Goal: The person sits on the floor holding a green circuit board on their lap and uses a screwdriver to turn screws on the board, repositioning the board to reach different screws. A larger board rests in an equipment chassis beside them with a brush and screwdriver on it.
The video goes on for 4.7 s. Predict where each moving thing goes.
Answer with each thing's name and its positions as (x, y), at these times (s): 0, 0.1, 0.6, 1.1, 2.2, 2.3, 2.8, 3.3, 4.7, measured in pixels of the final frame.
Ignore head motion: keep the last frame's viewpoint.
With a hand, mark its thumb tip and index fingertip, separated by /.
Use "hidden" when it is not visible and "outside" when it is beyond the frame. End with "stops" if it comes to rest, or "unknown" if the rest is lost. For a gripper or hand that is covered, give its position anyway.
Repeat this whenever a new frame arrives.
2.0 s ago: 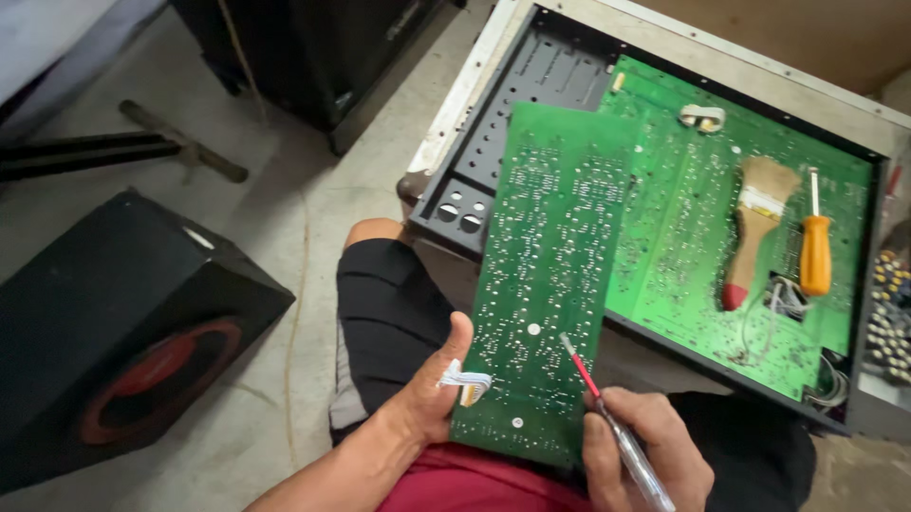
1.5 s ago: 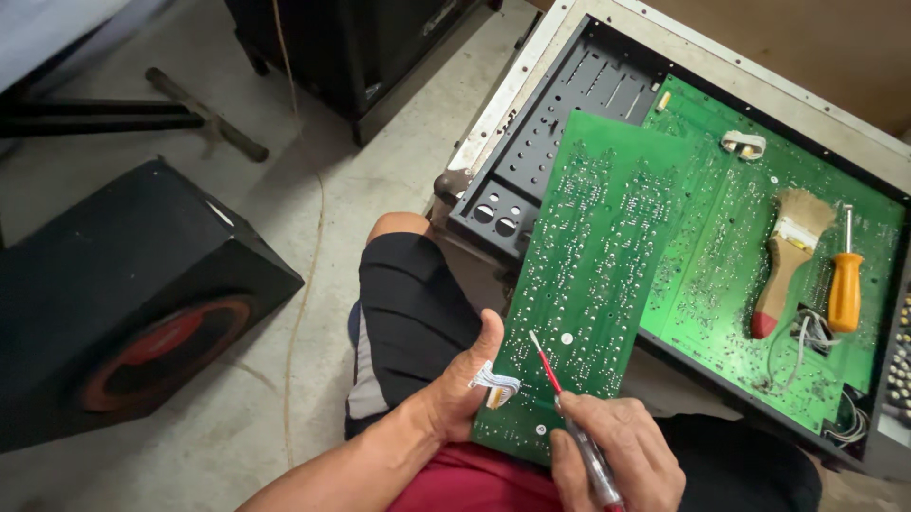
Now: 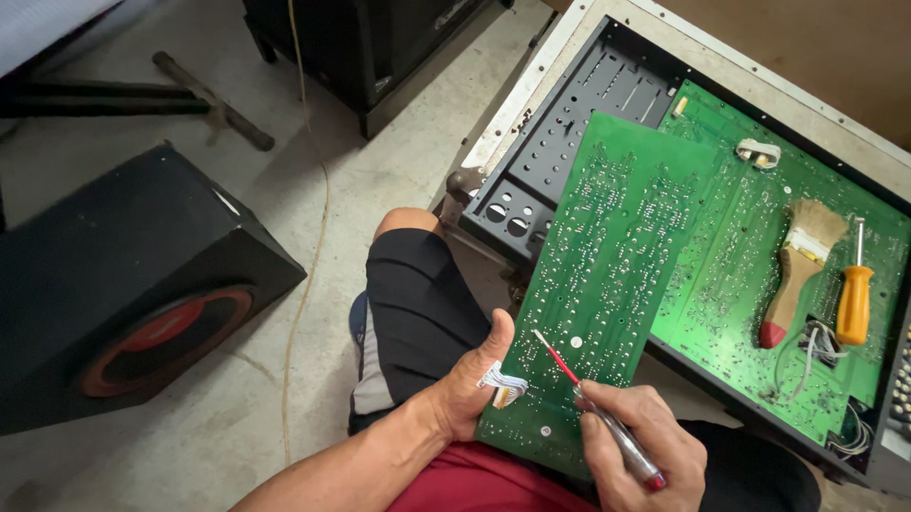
long narrow green circuit board: (598, 293) (599, 292) (597, 293) (598, 293) (598, 294) (598, 294) (589, 298) (579, 300) (572, 299)
clear-handled screwdriver with red shaft: (598, 408) (590, 407) (598, 399) (597, 396) (591, 380) (591, 376) (605, 385) (650, 382) (622, 389)
left hand: (499, 312)/(577, 343) (500, 312)/(578, 345) (499, 311)/(581, 345) (499, 311)/(579, 347) (496, 313)/(574, 348) (496, 313)/(573, 347) (490, 312)/(569, 347) (486, 314)/(562, 349) (479, 315)/(557, 350)
right hand: (586, 412)/(591, 381) (586, 413)/(592, 383) (587, 402)/(599, 371) (589, 401)/(599, 370) (577, 387)/(594, 354) (579, 384)/(593, 353) (591, 387)/(608, 360) (635, 389)/(656, 359) (608, 385)/(626, 362)

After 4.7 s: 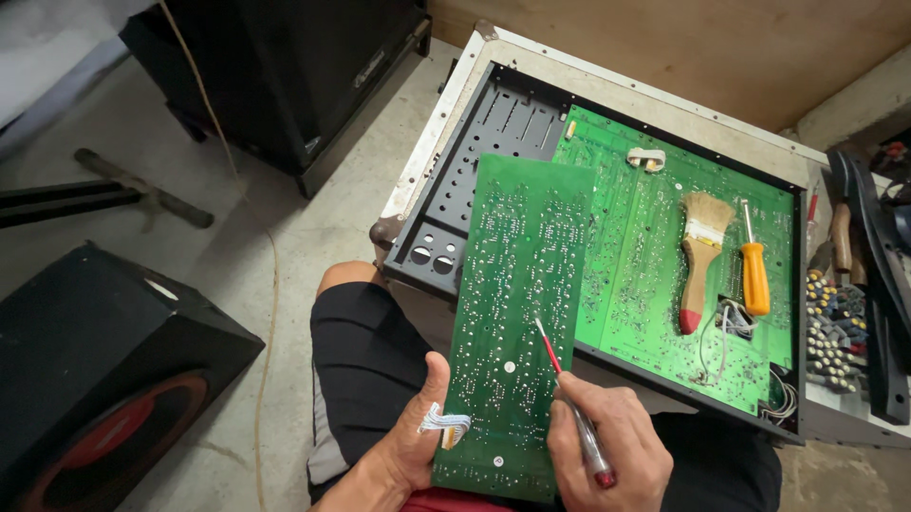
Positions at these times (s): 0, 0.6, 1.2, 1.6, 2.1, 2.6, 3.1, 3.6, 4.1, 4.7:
clear-handled screwdriver with red shaft: (572, 401) (578, 399) (575, 404) (571, 390) (575, 392) (604, 388) (632, 352) (629, 353) (631, 350) (632, 346)
right hand: (560, 400)/(571, 374) (566, 401)/(578, 373) (563, 400)/(571, 375) (561, 393)/(571, 369) (566, 394)/(573, 370) (596, 389)/(600, 366) (634, 360)/(627, 338) (631, 358)/(625, 341) (628, 356)/(624, 337) (627, 350)/(623, 333)

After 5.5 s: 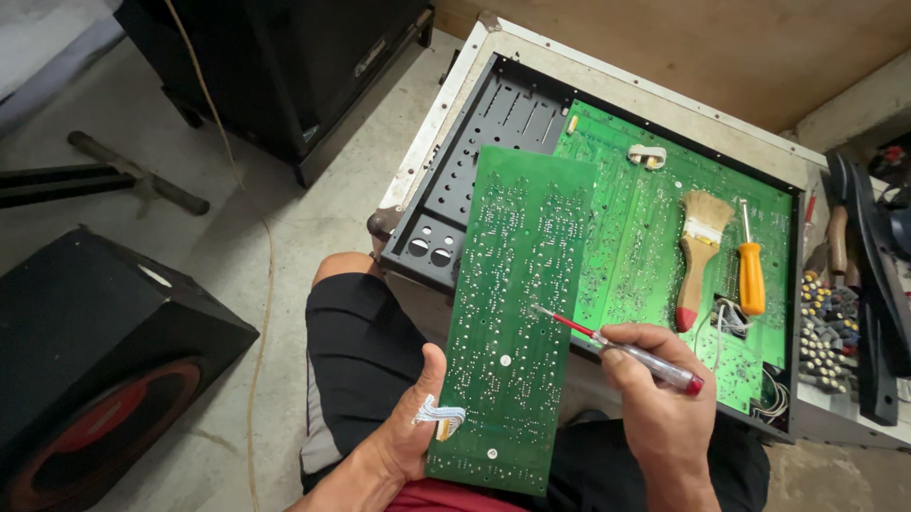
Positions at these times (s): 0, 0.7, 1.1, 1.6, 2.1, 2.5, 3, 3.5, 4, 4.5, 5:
clear-handled screwdriver with red shaft: (618, 348) (618, 348) (627, 347) (632, 346) (631, 349) (627, 351) (624, 345) (627, 348) (627, 366) (590, 413) (594, 411)
right hand: (615, 357)/(614, 337) (617, 352)/(613, 333) (619, 353)/(615, 334) (626, 350)/(621, 333) (627, 355)/(623, 339) (622, 356)/(619, 338) (621, 351)/(615, 334) (622, 353)/(619, 336) (623, 367)/(622, 353) (577, 407)/(592, 392) (581, 412)/(593, 389)

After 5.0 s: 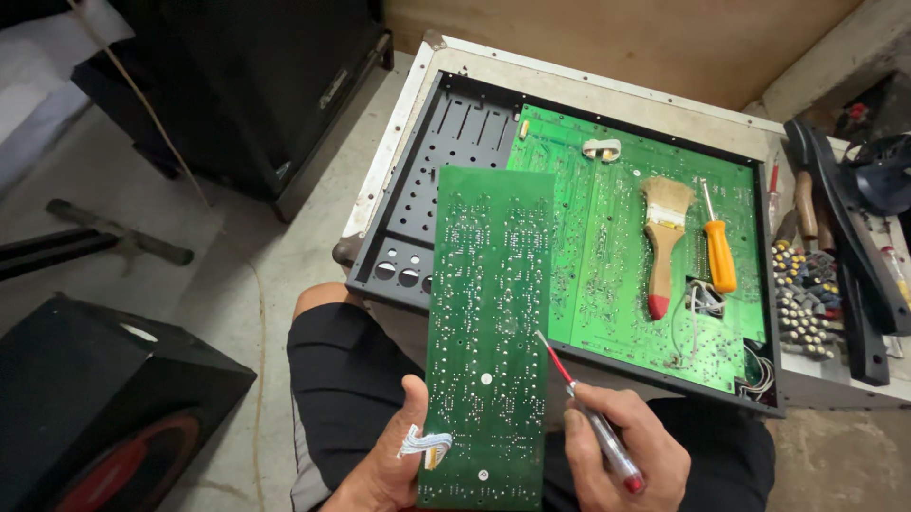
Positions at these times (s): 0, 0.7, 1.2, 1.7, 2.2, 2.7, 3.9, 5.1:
clear-handled screwdriver with red shaft: (588, 410) (561, 414) (551, 408) (554, 415) (549, 398) (554, 405) (575, 403) (568, 407)
right hand: (576, 412)/(584, 388) (547, 411)/(560, 393) (535, 407)/(552, 386) (537, 407)/(553, 389) (534, 395)/(549, 377) (539, 402)/(552, 384) (563, 413)/(568, 385) (552, 409)/(563, 388)

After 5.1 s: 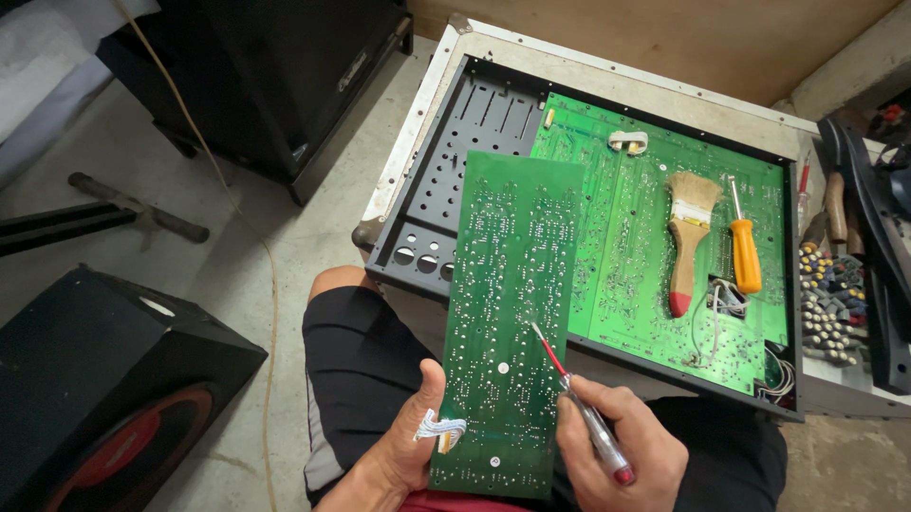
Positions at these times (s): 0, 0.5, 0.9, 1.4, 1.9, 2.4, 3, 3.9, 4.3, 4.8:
clear-handled screwdriver with red shaft: (581, 401) (582, 401) (585, 398) (582, 392) (579, 391) (580, 394) (572, 394) (580, 392) (607, 364) (579, 373)
left hand: (428, 364)/(505, 377) (427, 364)/(507, 377) (427, 362)/(505, 377) (426, 364)/(506, 375) (429, 363)/(506, 378) (431, 362)/(508, 376) (429, 361)/(508, 374) (430, 360)/(507, 375) (432, 358)/(509, 373) (447, 354)/(477, 334)
right hand: (565, 402)/(576, 381) (565, 397)/(579, 379) (569, 392)/(585, 377) (567, 387)/(580, 371) (565, 387)/(576, 368) (566, 396)/(576, 377) (558, 394)/(570, 378) (565, 385)/(577, 370) (594, 371)/(607, 342) (571, 391)/(579, 355)

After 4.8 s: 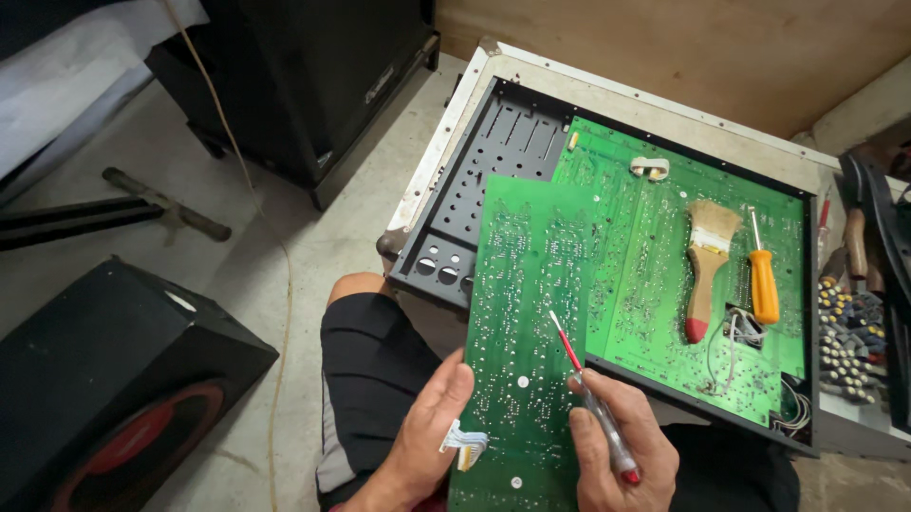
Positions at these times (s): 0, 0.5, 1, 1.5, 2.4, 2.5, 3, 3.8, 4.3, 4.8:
long narrow green circuit board: (530, 336) (529, 332) (526, 330) (532, 330) (533, 330) (533, 329) (535, 330) (537, 330) (540, 330) (549, 326)
clear-handled screwdriver with red shaft: (591, 394) (582, 389) (585, 382) (565, 378) (555, 360) (556, 362) (556, 359) (610, 355) (578, 405) (561, 386)
left hand: (460, 366)/(490, 348) (503, 346)/(489, 288) (508, 341)/(501, 287) (516, 346)/(505, 293) (515, 348)/(506, 296) (517, 350)/(506, 297) (516, 350)/(502, 295) (518, 351)/(505, 295) (521, 350)/(508, 296) (527, 349)/(509, 289)
right hand: (581, 411)/(592, 376) (573, 401)/(581, 367) (573, 384)/(584, 360) (548, 379)/(564, 353) (542, 366)/(557, 339) (543, 366)/(557, 340) (543, 360)/(558, 334) (593, 357)/(612, 331) (567, 411)/(576, 379) (547, 397)/(561, 360)

